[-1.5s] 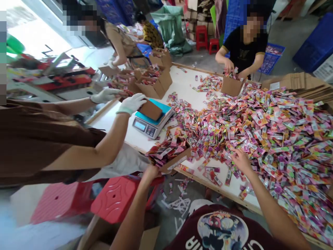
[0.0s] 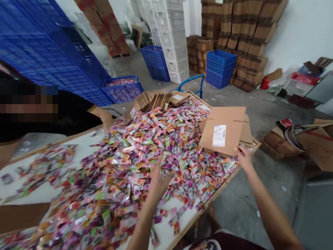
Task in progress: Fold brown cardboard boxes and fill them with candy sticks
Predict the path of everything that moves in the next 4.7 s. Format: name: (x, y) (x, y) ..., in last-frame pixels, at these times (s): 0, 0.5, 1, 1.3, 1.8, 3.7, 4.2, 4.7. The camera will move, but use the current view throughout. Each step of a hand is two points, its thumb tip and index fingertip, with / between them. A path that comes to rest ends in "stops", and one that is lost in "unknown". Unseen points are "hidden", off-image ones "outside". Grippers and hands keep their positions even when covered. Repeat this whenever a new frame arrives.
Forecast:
brown cardboard box: (223, 131) (163, 218) (142, 238) (142, 241) (150, 233) outside outside outside
right hand: (233, 145)/(235, 150) (184, 189)/(186, 188) outside/(163, 238) (166, 218)/(174, 201) (168, 211)/(173, 200) (82, 245)/(86, 237) unknown

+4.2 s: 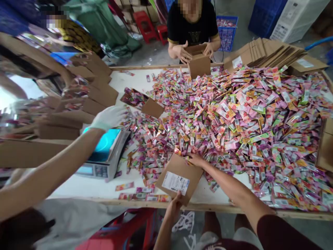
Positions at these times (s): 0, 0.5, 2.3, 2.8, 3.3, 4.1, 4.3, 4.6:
brown cardboard box: (180, 178) (193, 178) (194, 179) (153, 199) (156, 195) (155, 200) stops
handful of wrapped candy sticks: hidden hidden (216, 186) (189, 176) (168, 168) hidden hidden hidden
left hand: (182, 191)/(180, 188) (196, 187)/(189, 178) (174, 190)/(178, 191) (144, 219)/(149, 212) (138, 218)/(129, 212) (243, 200)/(246, 194) (214, 213)/(218, 206) (179, 237)/(183, 228)

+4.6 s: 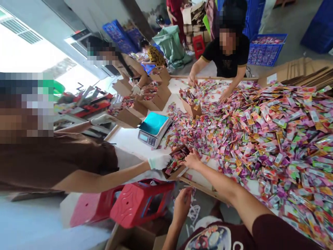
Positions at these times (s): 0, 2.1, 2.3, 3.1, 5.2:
brown cardboard box: hidden outside (265, 184) (239, 180) (206, 162)
left hand: (190, 191)/(193, 189) outside/(315, 176) (238, 160)/(230, 159) (230, 176)/(229, 167) (201, 165)/(200, 165)

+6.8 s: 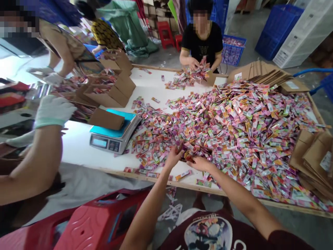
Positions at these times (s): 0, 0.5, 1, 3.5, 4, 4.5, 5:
brown cardboard box: (188, 155) (150, 165) (146, 166) (112, 119) stops
brown cardboard box: hidden hidden hidden (277, 176) (219, 173) (218, 175) (221, 170)
right hand: (187, 163)/(188, 162) (225, 167)/(232, 163) (209, 167)/(208, 161) (290, 183)/(287, 177) (228, 184)/(227, 181) (228, 172)/(232, 166) (231, 160)/(232, 160)

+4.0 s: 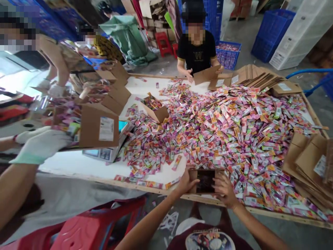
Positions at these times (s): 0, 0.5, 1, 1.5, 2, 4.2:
brown cardboard box: (206, 181) (206, 183) (209, 177) (167, 175) (174, 166) (175, 162)
left hand: (198, 179)/(195, 167) (193, 180)/(194, 179) (204, 188)/(208, 170) (160, 177)/(151, 173) (166, 171)/(164, 169) (160, 171)/(161, 168)
right hand: (214, 194)/(214, 190) (216, 180)/(222, 173) (220, 167)/(222, 166) (215, 144)/(219, 137) (188, 151)/(189, 150) unknown

